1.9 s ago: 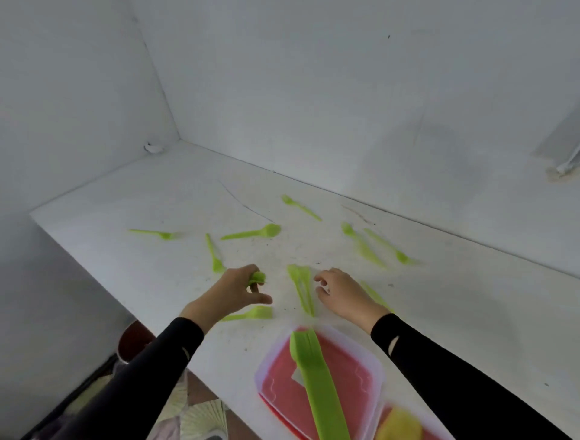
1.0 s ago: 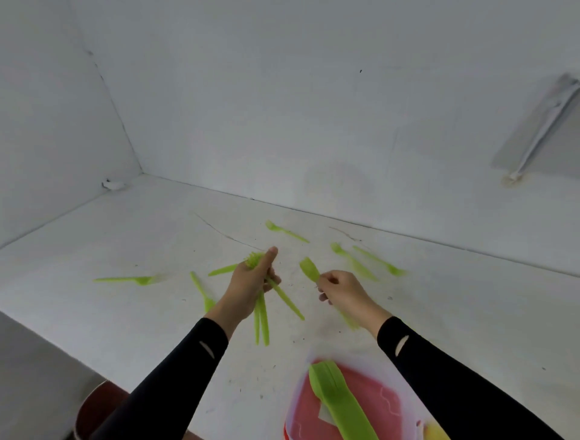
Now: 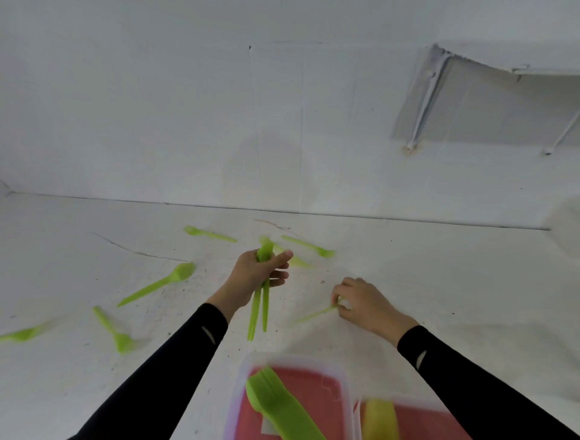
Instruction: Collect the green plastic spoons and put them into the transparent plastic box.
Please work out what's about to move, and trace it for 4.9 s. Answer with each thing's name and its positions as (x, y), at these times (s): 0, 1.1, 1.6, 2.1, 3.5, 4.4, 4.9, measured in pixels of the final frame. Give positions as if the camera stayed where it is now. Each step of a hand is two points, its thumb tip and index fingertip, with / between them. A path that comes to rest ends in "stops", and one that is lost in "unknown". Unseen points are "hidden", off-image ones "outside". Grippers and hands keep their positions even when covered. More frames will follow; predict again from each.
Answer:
bunch of green plastic cutlery: (261, 286) (247, 271) (263, 265) (260, 270) (379, 434) (325, 363) (302, 379)
green plastic fork: (309, 246) (295, 249) (322, 274) (340, 267) (504, 363) (386, 323) (357, 328)
green plastic fork: (288, 257) (288, 257) (291, 252) (295, 261) outside (364, 393) (338, 398)
translucent yellow plastic spoon: hidden hidden hidden hidden (443, 402) outside outside
left hand: (292, 253)/(283, 261) (261, 240)/(254, 244) (274, 232)/(272, 239) (273, 228)/(270, 231) (445, 408)/(429, 404) (348, 298)/(345, 302) (320, 314)/(317, 318)
right hand: (339, 305)/(333, 303) (305, 262)/(302, 256) (315, 271)/(316, 269) (347, 284)/(346, 286) (498, 396)/(487, 365) (459, 410)/(448, 405) (435, 435)/(437, 433)

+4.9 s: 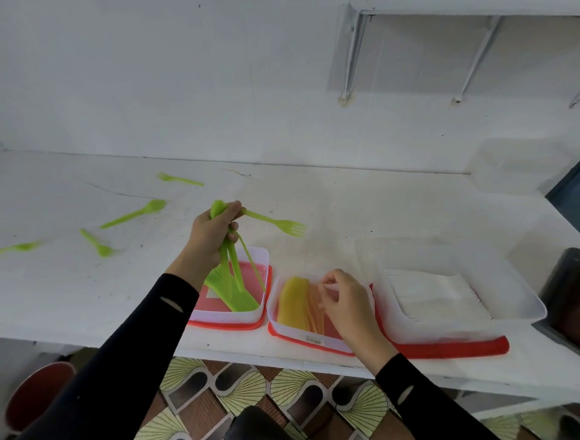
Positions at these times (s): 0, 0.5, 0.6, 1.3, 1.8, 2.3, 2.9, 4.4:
bunch of green plastic cutlery: (227, 249) (231, 251) (230, 250) (243, 249) (229, 263) (198, 267) (143, 245) outside
green plastic fork: (274, 221) (279, 225) (277, 224) (292, 221) (274, 206) (219, 248) hidden hidden
green plastic fork: (249, 257) (254, 261) (252, 260) (265, 255) (260, 256) hidden hidden hidden
green plastic fork: (18, 247) (18, 247) (18, 247) (18, 247) (18, 247) (18, 247) (18, 247) outside
green plastic fork: (96, 242) (96, 242) (96, 242) (96, 242) (96, 242) (96, 242) (96, 242) (90, 255)
left hand: (240, 204)/(240, 209) (246, 207)/(245, 212) (244, 206)/(244, 211) (257, 204)/(258, 209) (235, 205)/(243, 209) (181, 209)/(200, 214) (104, 189)/(133, 203) (26, 247)/(26, 243)
right hand: (321, 287)/(322, 284) (309, 293)/(311, 296) (309, 288)/(309, 295) (289, 255)/(295, 239) (279, 209)/(264, 223) (218, 231)/(214, 245) (132, 220)/(153, 233) (109, 248)/(93, 245)

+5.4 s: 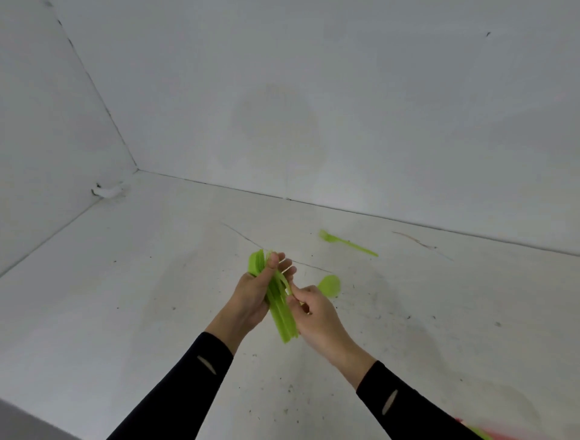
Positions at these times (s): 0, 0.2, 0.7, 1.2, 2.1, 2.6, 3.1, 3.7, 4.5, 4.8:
bunch of green plastic cutlery: (275, 295) (280, 278) (305, 286) (376, 291) outside outside outside outside outside outside
green plastic fork: (347, 243) (347, 243) (346, 250) (395, 263) hidden hidden hidden hidden hidden hidden
left hand: (278, 255)/(288, 260) (301, 248)/(295, 259) (333, 296)/(322, 282) (374, 253)/(379, 257) outside outside outside outside outside outside
right hand: (288, 293)/(281, 284) (321, 263)/(315, 266) (358, 255)/(351, 253) (402, 277)/(396, 253) outside outside outside outside outside outside

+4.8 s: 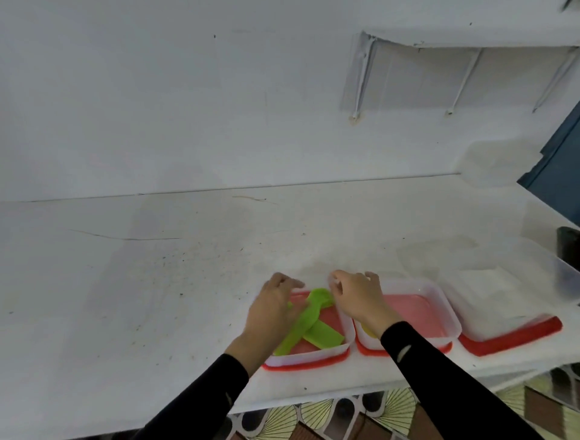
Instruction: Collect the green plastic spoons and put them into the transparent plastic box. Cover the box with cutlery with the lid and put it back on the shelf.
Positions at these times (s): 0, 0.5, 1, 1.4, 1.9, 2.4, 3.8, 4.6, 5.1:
clear plastic box with green cutlery: (306, 327) (303, 327) (282, 319) (282, 319) (282, 319) (280, 321) (273, 306) (276, 302) (276, 302)
square red lid: (308, 363) (297, 326) (283, 269) (282, 289) (275, 286) (281, 301) (273, 295) stops
small clear box with yellow spoons: (408, 316) (408, 316) (408, 316) (408, 316) (408, 316) (408, 316) (408, 316) (406, 312) (412, 292)
small red lid: (376, 351) (376, 351) (376, 351) (376, 351) (376, 351) (376, 351) (376, 351) (376, 351) (413, 297)
left hand: (306, 298)/(303, 283) (250, 299)/(253, 301) (239, 276)/(250, 266) (245, 320)/(256, 311) (236, 283)/(230, 272) (240, 303)/(230, 285) (235, 266)/(242, 273) (348, 286)/(352, 287) (343, 271)/(345, 272)
right hand: (333, 278)/(329, 278) (334, 272)/(330, 282) (321, 266)/(317, 273) (330, 273)/(317, 268) (317, 273)/(312, 270) (318, 299)/(321, 287) (303, 279)/(310, 257) (456, 312)/(442, 280) (459, 291)/(445, 270)

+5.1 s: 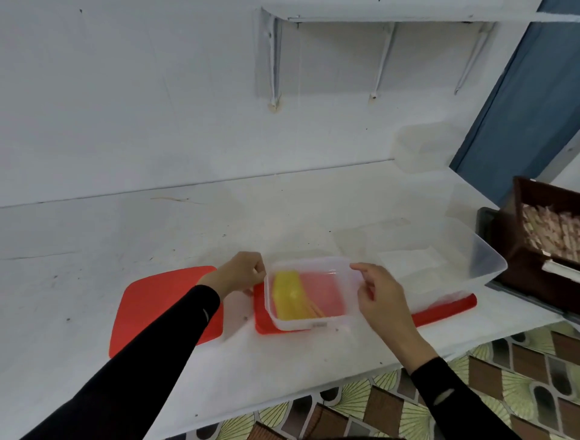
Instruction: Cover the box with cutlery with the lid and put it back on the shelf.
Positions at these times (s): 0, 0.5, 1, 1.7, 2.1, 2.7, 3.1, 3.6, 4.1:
small clear box with yellow spoons: (313, 294) (300, 280) (297, 283) (293, 284) (297, 283) (295, 280) (292, 277) (288, 275) (283, 271)
small red lid: (285, 308) (300, 246) (299, 263) (294, 264) (297, 264) (297, 265) (291, 264) (288, 263) (284, 260)
left hand: (257, 273)/(259, 275) (254, 267)/(267, 259) (259, 262)/(249, 250) (248, 271)/(243, 256) (252, 274)/(244, 258) (320, 291)/(308, 253) (323, 299)/(326, 273) (330, 256)/(328, 239) (328, 235)/(319, 248)
right hand: (365, 286)/(351, 265) (344, 259)/(335, 253) (331, 253)/(328, 244) (326, 252)/(325, 240) (331, 260)/(327, 242) (330, 259)/(325, 248) (335, 277)/(328, 273) (334, 281)/(329, 281) (325, 272)/(320, 280)

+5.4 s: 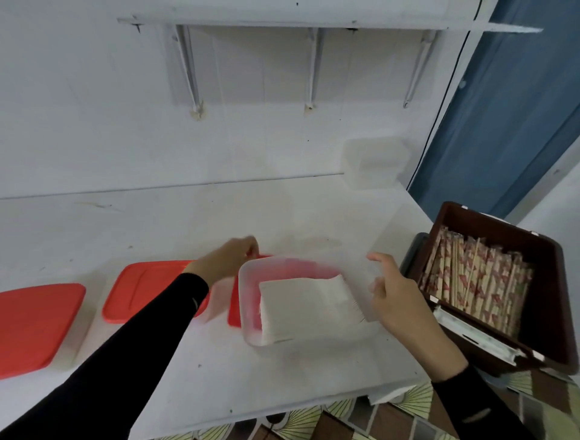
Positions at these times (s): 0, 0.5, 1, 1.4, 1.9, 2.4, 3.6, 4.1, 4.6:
large clear box with napkins: (310, 302) (300, 281) (297, 291) (294, 294) (295, 287) (295, 288) (299, 289) (257, 242) (252, 247)
large red lid: (267, 286) (301, 238) (294, 265) (292, 279) (294, 268) (293, 268) (299, 271) (254, 227) (249, 229)
brown bin of wrapped chopsticks: (489, 286) (489, 286) (489, 286) (489, 286) (489, 286) (489, 286) (489, 286) (489, 286) (474, 283)
left hand: (250, 257)/(255, 258) (242, 251)/(256, 242) (229, 247)/(243, 241) (225, 269)/(228, 253) (226, 255)/(229, 243) (233, 270)/(228, 250) (263, 237)/(253, 230) (288, 247)/(281, 214) (395, 293)/(391, 281)
right hand: (377, 281)/(368, 254) (369, 229)/(355, 235) (367, 231)/(343, 230) (352, 247)/(339, 236) (352, 246)/(345, 233) (349, 252)/(346, 242) (330, 225)/(321, 243) (346, 228)/(341, 222) (522, 295)/(525, 276)

